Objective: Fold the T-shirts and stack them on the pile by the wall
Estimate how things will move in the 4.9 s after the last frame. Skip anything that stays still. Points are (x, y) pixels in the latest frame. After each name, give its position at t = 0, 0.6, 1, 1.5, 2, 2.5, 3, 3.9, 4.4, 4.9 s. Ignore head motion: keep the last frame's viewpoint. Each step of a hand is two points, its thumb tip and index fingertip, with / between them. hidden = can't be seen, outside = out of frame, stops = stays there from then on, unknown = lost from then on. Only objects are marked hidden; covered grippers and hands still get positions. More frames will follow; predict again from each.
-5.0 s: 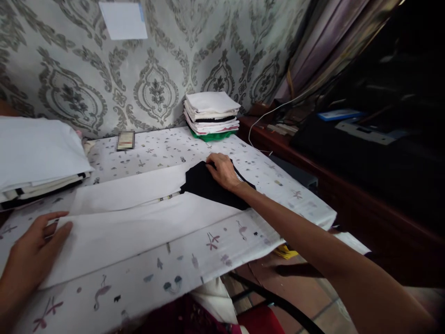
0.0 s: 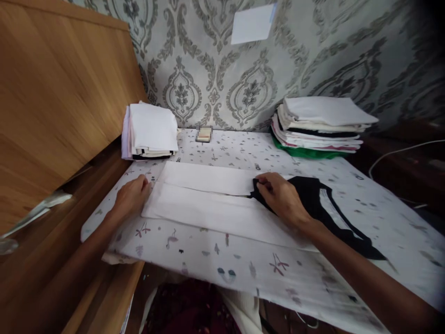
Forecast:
white and black T-shirt: (243, 202) (239, 202) (240, 202) (236, 198) (235, 198) (235, 198) (236, 199) (238, 200) (258, 205) (262, 205)
left hand: (152, 185)/(148, 189) (137, 206)/(144, 211) (145, 188)/(147, 190) (152, 183)/(151, 186) (165, 186)/(168, 176) (167, 170)/(170, 163) (169, 162)/(172, 162) (170, 171)/(166, 169) (227, 166)/(225, 161) (238, 172)/(240, 172)
right hand: (257, 185)/(253, 182) (224, 224)/(223, 229) (225, 214)/(218, 215) (231, 192)/(228, 197) (190, 205)/(184, 203) (145, 230)/(151, 214) (142, 216)/(142, 212) (154, 206)/(148, 201) (218, 212)/(221, 205) (246, 214)/(244, 215)

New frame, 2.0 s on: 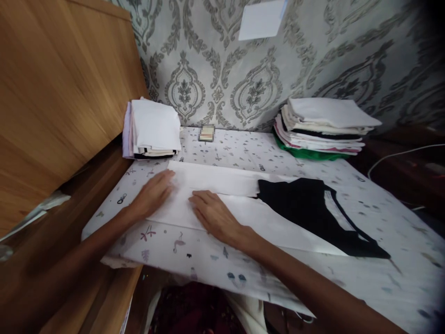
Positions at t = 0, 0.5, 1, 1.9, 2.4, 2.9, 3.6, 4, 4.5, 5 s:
white and black T-shirt: (245, 200) (245, 200) (245, 201) (246, 202) (266, 207) (269, 207) (265, 203) (266, 205) stops
left hand: (170, 188)/(173, 177) (171, 170)/(174, 163) (172, 161)/(174, 161) (174, 172)/(169, 168) (234, 167)/(232, 162) (245, 174)/(247, 173) (248, 170)/(250, 171) (250, 184)/(257, 191) (257, 185)/(261, 187) (250, 201)/(255, 197)
right hand: (196, 207)/(190, 205) (150, 234)/(156, 216) (146, 218)/(146, 214) (159, 208)/(152, 203) (228, 216)/(231, 209) (257, 218)/(254, 219) (270, 228)/(256, 207) (260, 210)/(259, 210) (268, 210)/(258, 197) (253, 193)/(246, 185)

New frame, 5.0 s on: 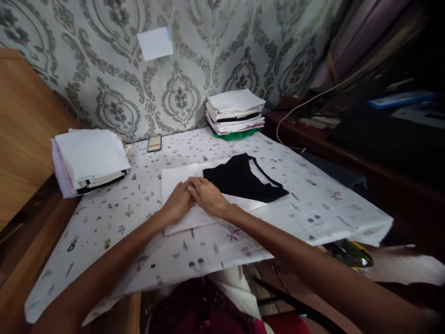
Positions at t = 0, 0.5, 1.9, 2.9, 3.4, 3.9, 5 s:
white and black T-shirt: (216, 190) (216, 190) (216, 190) (205, 196) (221, 192) (230, 195) (228, 195)
left hand: (195, 192)/(200, 187) (167, 169)/(166, 171) (161, 237)/(174, 234) unknown
right hand: (192, 186)/(188, 181) (183, 181)/(185, 171) (175, 195)/(178, 181) (159, 235)/(157, 229) (215, 203)/(213, 204) (273, 201)/(275, 201) (223, 171)/(222, 164)

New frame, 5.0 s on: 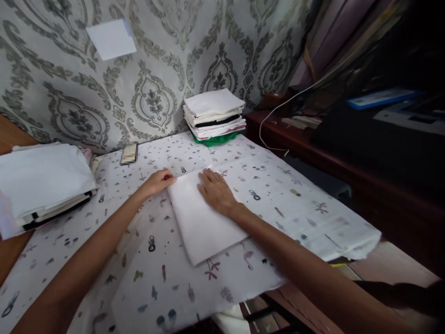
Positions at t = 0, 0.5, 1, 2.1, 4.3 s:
white and black T-shirt: (206, 215) (201, 213) (201, 213) (209, 212) (221, 101)
left hand: (175, 178)/(170, 181) (175, 177)/(171, 181) (189, 278)/(202, 277) (192, 239)/(181, 224) unknown
right hand: (200, 185)/(200, 175) (198, 186)/(199, 175) (198, 186)/(199, 175) (204, 175)/(204, 169) (202, 110)/(200, 103)

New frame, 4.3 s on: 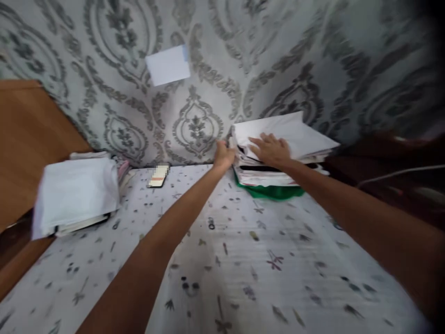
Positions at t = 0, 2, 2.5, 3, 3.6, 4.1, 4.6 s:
white and black T-shirt: (282, 136) (273, 140) stops
plain white T-shirt: (80, 190) (198, 269) (177, 240) (170, 302) (173, 298) (164, 295) (171, 292)

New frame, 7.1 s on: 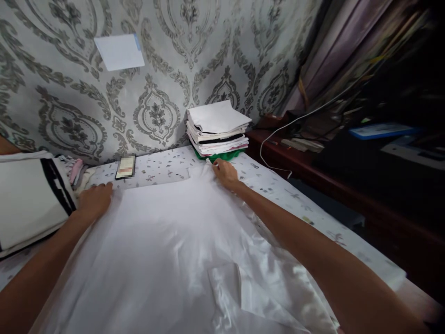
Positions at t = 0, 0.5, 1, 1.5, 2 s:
plain white T-shirt: (167, 255) (183, 258) (188, 268) (174, 278) (174, 278)
left hand: (108, 191)/(111, 191) (205, 201)/(209, 193) (212, 204)/(212, 191) (105, 215)/(105, 204) (121, 240)/(121, 218)
right hand: (215, 165)/(214, 166) (236, 183)/(237, 185) (235, 186)/(231, 182) (221, 204)/(217, 190) (230, 209)/(222, 201)

